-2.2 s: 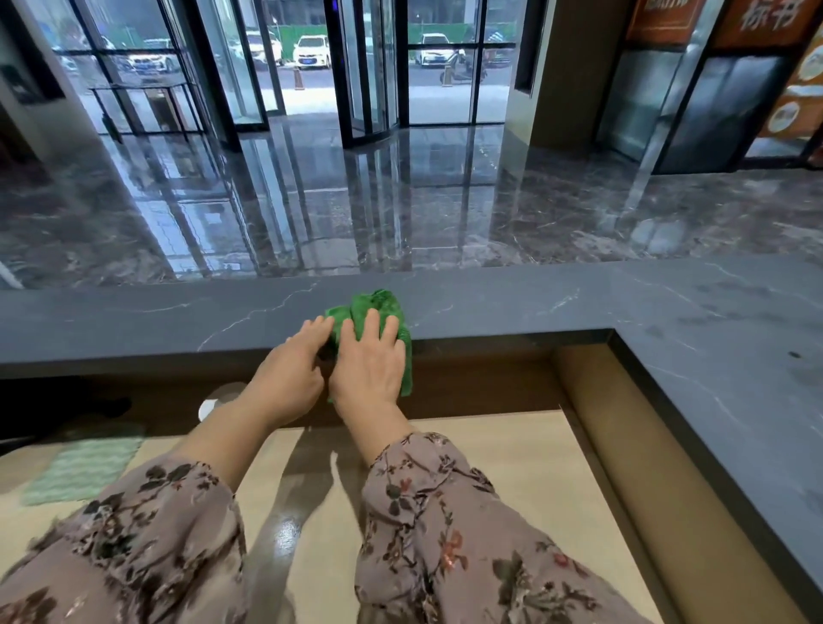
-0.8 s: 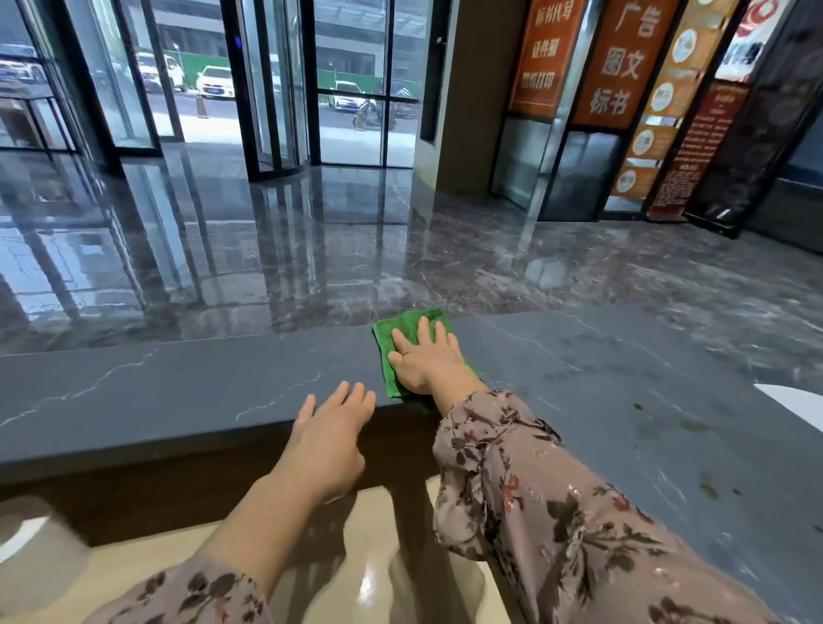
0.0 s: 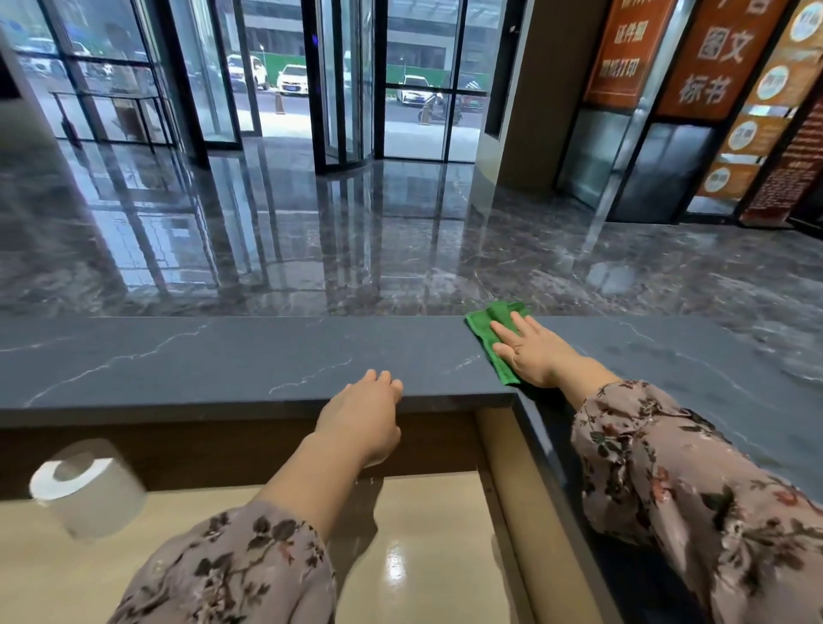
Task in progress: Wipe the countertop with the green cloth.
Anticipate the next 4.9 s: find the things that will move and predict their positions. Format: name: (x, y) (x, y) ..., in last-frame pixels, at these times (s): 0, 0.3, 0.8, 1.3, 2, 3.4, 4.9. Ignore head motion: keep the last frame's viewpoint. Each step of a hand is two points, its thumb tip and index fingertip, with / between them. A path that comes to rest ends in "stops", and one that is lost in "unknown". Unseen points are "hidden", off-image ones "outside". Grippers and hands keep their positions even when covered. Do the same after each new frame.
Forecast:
green cloth: (507, 337) (495, 335) (504, 334) (543, 359) (605, 407) (631, 388) (611, 332)
left hand: (382, 414)/(402, 367) (383, 412)/(401, 372) (395, 413)/(398, 381) (393, 413)/(399, 385) (456, 444)/(462, 388) (646, 471)/(612, 454) (636, 452)/(580, 395)
right hand: (496, 344)/(496, 320) (470, 338)/(479, 315) (499, 343)/(495, 318) (526, 367)/(523, 339) (582, 422)/(576, 384) (620, 412)/(599, 374) (600, 340)/(585, 317)

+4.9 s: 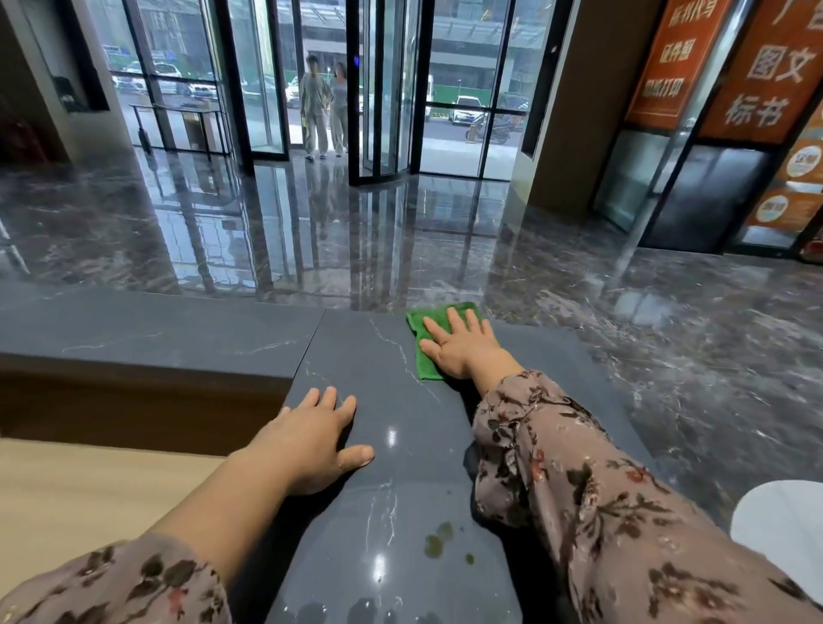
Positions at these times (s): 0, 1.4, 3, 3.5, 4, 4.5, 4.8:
green cloth: (444, 335) (583, 392) (371, 463) (488, 502) (590, 528) (326, 560) (535, 538)
left hand: (371, 447)/(353, 387) (377, 449)/(357, 391) (237, 507)/(245, 519) (229, 527)/(252, 532) (189, 581)/(225, 580) (210, 578)/(213, 605) (222, 573)/(239, 561)
right hand: (422, 341)/(427, 318) (554, 396)/(564, 368) (314, 479)/(343, 425) (458, 521)/(461, 459) (524, 527)/(550, 478) (261, 600)/(288, 511) (503, 563)/(508, 491)

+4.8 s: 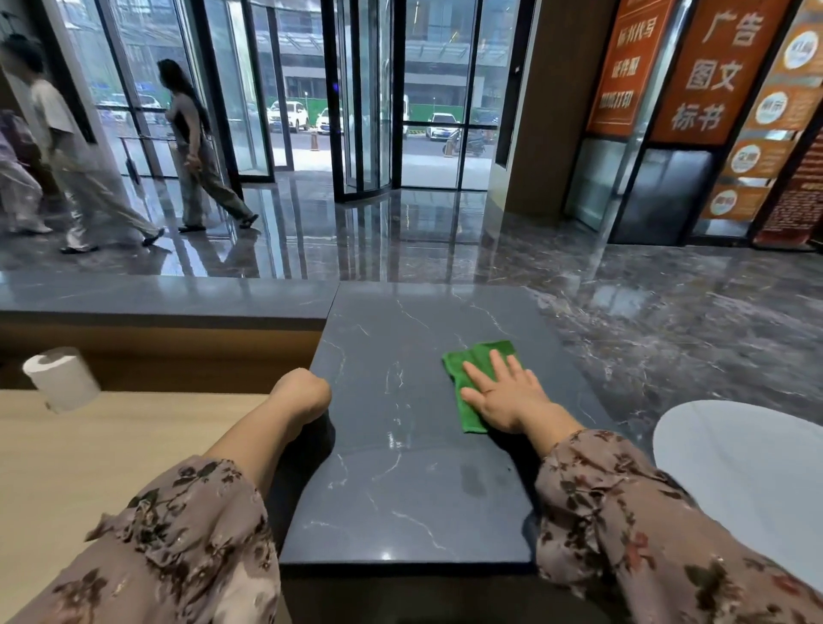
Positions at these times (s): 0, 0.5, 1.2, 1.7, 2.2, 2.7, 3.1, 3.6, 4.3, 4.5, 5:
green cloth: (482, 378) (505, 390) (489, 421) (507, 455) (541, 401) (572, 398) (610, 463) (377, 502) (581, 490) (567, 511) (295, 510)
left hand: (310, 390)/(314, 397) (320, 402)/(320, 410) (310, 400)/(311, 426) (395, 415)/(385, 435) (417, 405)/(408, 428) (420, 410)/(409, 429) (412, 417)/(408, 428) (280, 450)/(290, 467) (250, 467)/(274, 468) (232, 476)/(264, 476) (211, 480)/(252, 484)
right hand: (464, 388)/(468, 361) (466, 392)/(484, 366) (465, 427)/(469, 392) (464, 463)/(474, 419) (537, 417)/(521, 384) (560, 411)/(552, 378) (585, 471)/(590, 430) (324, 495)/(368, 448) (556, 493)/(572, 454) (518, 492)/(551, 460) (238, 515)/(270, 455)

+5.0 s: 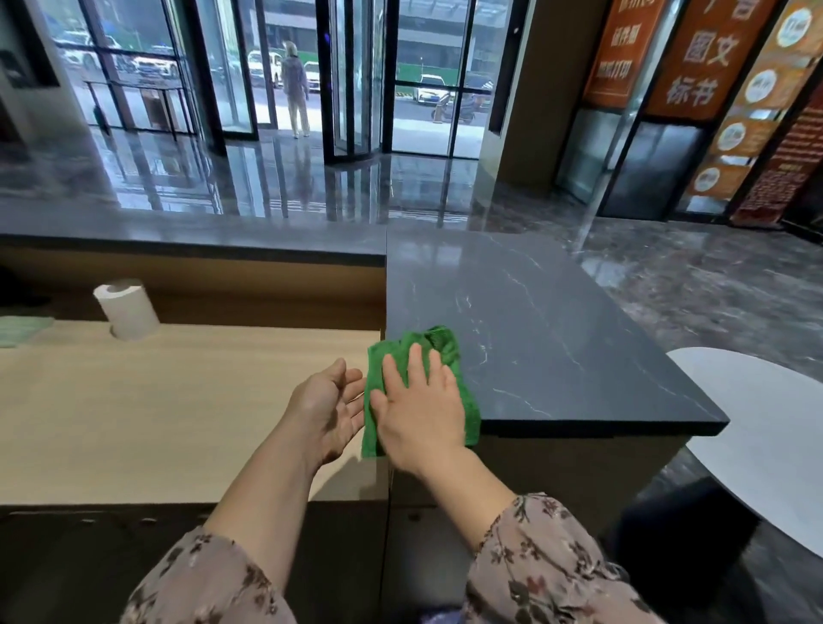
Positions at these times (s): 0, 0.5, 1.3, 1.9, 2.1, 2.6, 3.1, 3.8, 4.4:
green cloth: (418, 383) (571, 346) (501, 320) (445, 294) (411, 288) (456, 251) (399, 258) (402, 294) (413, 367)
left hand: (345, 361)/(365, 373) (363, 355)/(379, 368) (349, 331)/(369, 355) (349, 297)/(367, 323) (352, 287)/(370, 311) (339, 279)/(362, 302) (343, 280)/(368, 301) (339, 300)/(365, 324) (341, 331)/(360, 352)
right hand: (376, 384)/(389, 345) (543, 346)/(557, 327) (480, 327)/(488, 305) (411, 289)/(432, 275) (374, 295)/(382, 274) (431, 251)/(445, 242) (376, 272)/(377, 252) (377, 316)/(374, 306) (367, 392)/(374, 371)

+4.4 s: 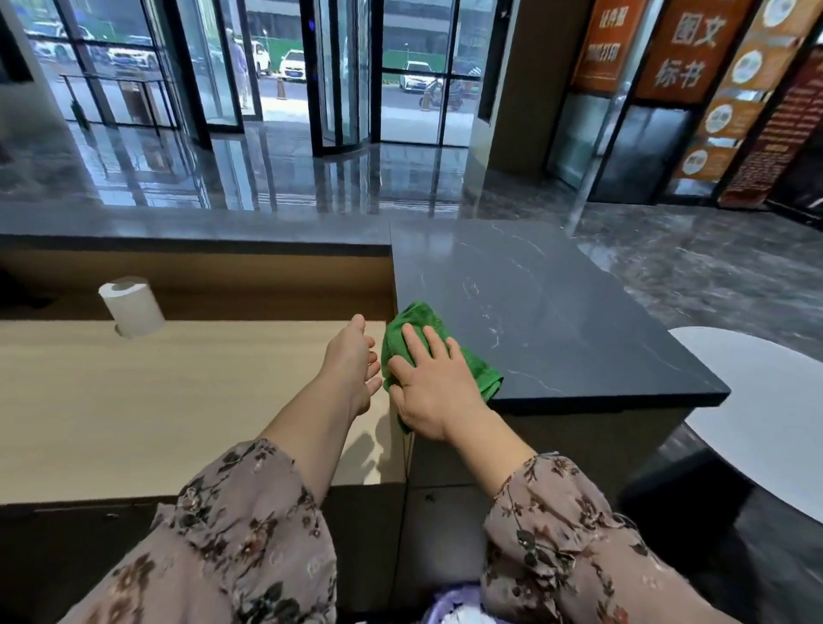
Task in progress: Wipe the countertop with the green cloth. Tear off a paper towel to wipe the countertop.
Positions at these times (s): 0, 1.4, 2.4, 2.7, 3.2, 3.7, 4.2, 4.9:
green cloth: (432, 352) (519, 374) (346, 335) (314, 335) (290, 314) (292, 308) (290, 306) (306, 309)
left hand: (362, 320)/(379, 340) (396, 328)/(415, 336) (238, 338)/(268, 360) (228, 330)/(256, 353) (262, 301)/(267, 319) (256, 311)/(258, 316) (254, 310)/(254, 316) (111, 299)/(112, 283)
right hand: (390, 379)/(393, 359) (479, 375)/(513, 357) (339, 346)/(352, 293) (321, 329)/(326, 317) (294, 297)/(292, 298) (306, 307)/(293, 307) (303, 309)/(292, 306) (206, 311)/(202, 305)

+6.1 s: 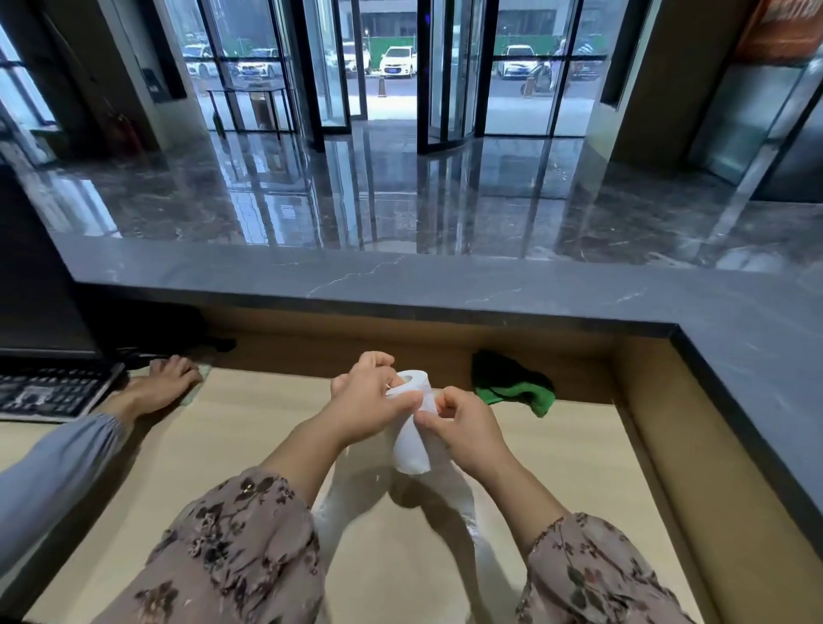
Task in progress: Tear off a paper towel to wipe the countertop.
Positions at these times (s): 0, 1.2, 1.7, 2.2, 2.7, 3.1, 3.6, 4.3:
white paper roll: (411, 418) (428, 533) (449, 550) (459, 546) (459, 522) (454, 498) (417, 416) (415, 390)
white paper towel sheet: hidden hidden hidden (556, 516) (570, 488) (566, 548) (556, 521) (573, 470)
left hand: (423, 395)/(404, 401) (463, 477)/(440, 503) (507, 500)/(458, 513) (492, 497)/(450, 495) (500, 484)/(462, 479) (484, 479)/(450, 459) (434, 403)/(407, 409) (431, 401)/(409, 372)
right hand: (415, 413)/(435, 418) (552, 478)/(570, 487) (534, 465)/(557, 491) (563, 477)/(579, 493) (577, 456)/(589, 480) (599, 503)/(616, 510) (520, 503)/(542, 490) (544, 468)/(560, 438)

